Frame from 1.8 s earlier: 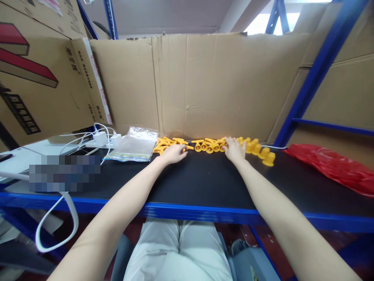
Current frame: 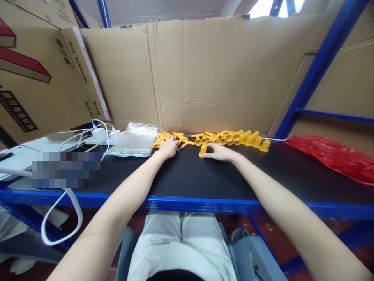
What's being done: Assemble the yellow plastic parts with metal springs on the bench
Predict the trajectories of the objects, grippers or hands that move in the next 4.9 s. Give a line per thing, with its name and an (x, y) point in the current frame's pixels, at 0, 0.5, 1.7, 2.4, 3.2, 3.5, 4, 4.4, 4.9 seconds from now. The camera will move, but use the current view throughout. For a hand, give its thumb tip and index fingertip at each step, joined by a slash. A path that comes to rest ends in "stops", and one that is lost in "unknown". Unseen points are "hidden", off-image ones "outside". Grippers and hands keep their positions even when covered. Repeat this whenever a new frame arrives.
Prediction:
yellow T-handle with metal spiral: hidden (175, 135) (182, 141) (182, 141) (185, 145) (184, 145) (188, 146) (187, 141) (186, 145)
left hand: (176, 147)/(178, 147) (177, 129)/(178, 129) (183, 143)/(181, 144) (176, 143)/(182, 141) (180, 146)/(183, 146) (179, 147)/(182, 146) (185, 146)/(187, 146) (188, 143)/(186, 135) (186, 147)/(185, 143)
right hand: (203, 156)/(202, 152) (202, 153)/(205, 151) (205, 152)/(206, 149) (210, 158)/(208, 149) (206, 153)/(204, 146) (207, 151)/(205, 145) (204, 153)/(201, 146) (204, 151)/(201, 143) (206, 150)/(202, 143)

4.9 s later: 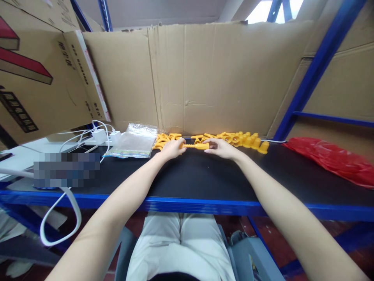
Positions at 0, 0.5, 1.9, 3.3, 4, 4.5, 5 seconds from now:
right hand: (205, 152)/(202, 144) (206, 139)/(202, 145) (207, 136)/(208, 152) (205, 141)/(206, 150) (205, 144)/(205, 143) stops

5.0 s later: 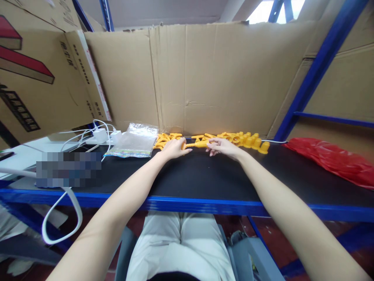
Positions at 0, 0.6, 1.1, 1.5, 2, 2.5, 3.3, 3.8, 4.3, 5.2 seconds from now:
yellow bell-shaped corkscrew sleeve: (202, 144) (202, 145) (202, 145) (202, 145) (203, 145) (204, 145) (202, 145) (202, 144) (204, 143) (233, 132)
yellow T-handle with metal spiral: (186, 146) (186, 146) (186, 146) (186, 147) (187, 147) (188, 146) (187, 146) (187, 146) (188, 145) (220, 128)
right hand: (206, 145)/(204, 143) (206, 144)/(206, 147) (205, 141)/(209, 150) (204, 145)/(205, 145) (206, 140)/(207, 149) (206, 136)/(208, 150) (204, 144)/(204, 147) (205, 140)/(202, 146) (206, 138)/(203, 147) (229, 130)/(236, 131)

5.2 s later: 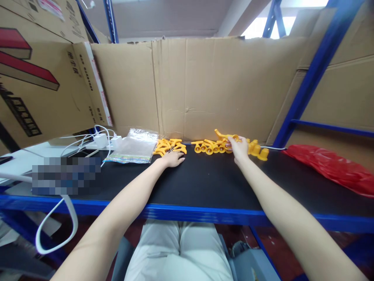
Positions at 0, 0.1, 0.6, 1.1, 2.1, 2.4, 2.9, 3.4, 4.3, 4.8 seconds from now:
yellow bell-shaped corkscrew sleeve: (232, 139) (230, 139) (225, 143) (223, 142) (224, 142) (225, 142) (225, 142) hidden hidden hidden
yellow T-handle with metal spiral: (220, 134) (217, 136) (214, 142) (214, 140) (214, 141) (214, 141) (214, 141) hidden hidden hidden
yellow bell-shaped corkscrew sleeve: (264, 155) (264, 155) (264, 155) (264, 155) (264, 155) (264, 155) (255, 156) (247, 158) (210, 156) (210, 155)
yellow T-handle with metal spiral: hidden hidden hidden hidden hidden hidden (173, 145) (171, 139) (178, 153) (181, 156)
left hand: (185, 159)/(184, 155) (185, 159)/(184, 155) (185, 159)/(185, 155) (185, 158)/(184, 155) (181, 155)/(180, 155) (178, 153)/(177, 152) (173, 147)/(174, 148) (175, 139)/(175, 140) (181, 149)/(178, 138) (184, 152)/(178, 142)
right hand: (228, 137)/(235, 137) (225, 138)/(232, 137) (221, 148)/(219, 141) (218, 148)/(220, 141) (220, 146)/(221, 143) (222, 145)/(223, 138) (251, 146)/(261, 140) (239, 149)/(243, 146) (209, 151)/(208, 151) (206, 159)/(212, 157)

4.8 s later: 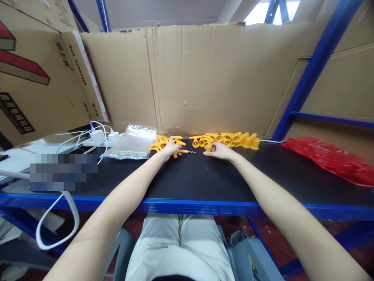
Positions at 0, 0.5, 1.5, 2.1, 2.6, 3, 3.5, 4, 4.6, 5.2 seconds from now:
yellow bell-shaped corkscrew sleeve: (209, 149) (211, 146) (204, 153) (203, 148) (203, 147) (201, 146) (202, 146) (203, 145) (203, 145) (200, 143)
yellow T-handle with metal spiral: (179, 151) (187, 154) (187, 154) (186, 150) (186, 149) (185, 148) (186, 147) (186, 145) stops
left hand: (182, 147)/(176, 137) (184, 148)/(183, 137) (188, 155)/(188, 151) (188, 154)/(186, 149) (185, 153)/(185, 149) (183, 151)/(185, 146) (184, 150)/(185, 145) (185, 149)/(186, 144) stops
right hand: (205, 154)/(211, 151) (209, 150)/(212, 147) (206, 156)/(203, 151) (205, 152)/(203, 146) (204, 150)/(200, 145) (204, 150)/(202, 142) (205, 142)/(205, 146) (208, 137)/(209, 151) (205, 140)/(207, 150) (205, 149)/(203, 138)

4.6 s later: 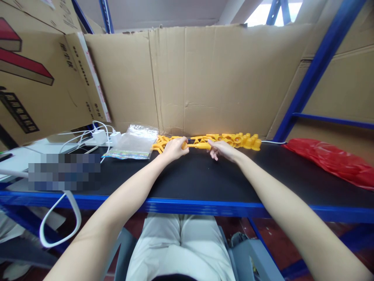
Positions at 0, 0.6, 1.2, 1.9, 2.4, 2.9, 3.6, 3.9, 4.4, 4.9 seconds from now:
yellow bell-shaped corkscrew sleeve: (204, 145) (202, 144) (202, 144) (201, 145) (201, 145) (201, 145) (202, 145) (202, 144) (217, 132) (214, 138)
yellow T-handle with metal spiral: (187, 145) (185, 144) (185, 146) (185, 146) (186, 146) (185, 146) (186, 146) (186, 146) (204, 129) (203, 138)
left hand: (187, 149)/(188, 143) (185, 148)/(185, 143) (190, 148)/(186, 143) (191, 146)/(186, 144) (190, 147)/(186, 144) (190, 146)/(186, 144) (190, 149)/(186, 144) (190, 150)/(187, 142) (184, 146)/(185, 140) (178, 146)/(180, 147)
right hand: (207, 140)/(209, 151) (206, 149)/(204, 138) (206, 146)/(204, 141) (206, 145)/(204, 143) (205, 145)/(203, 144) (206, 147)/(204, 142) (206, 147)/(206, 144) (206, 146)/(206, 143) (218, 137)/(218, 130) (214, 144)/(208, 137)

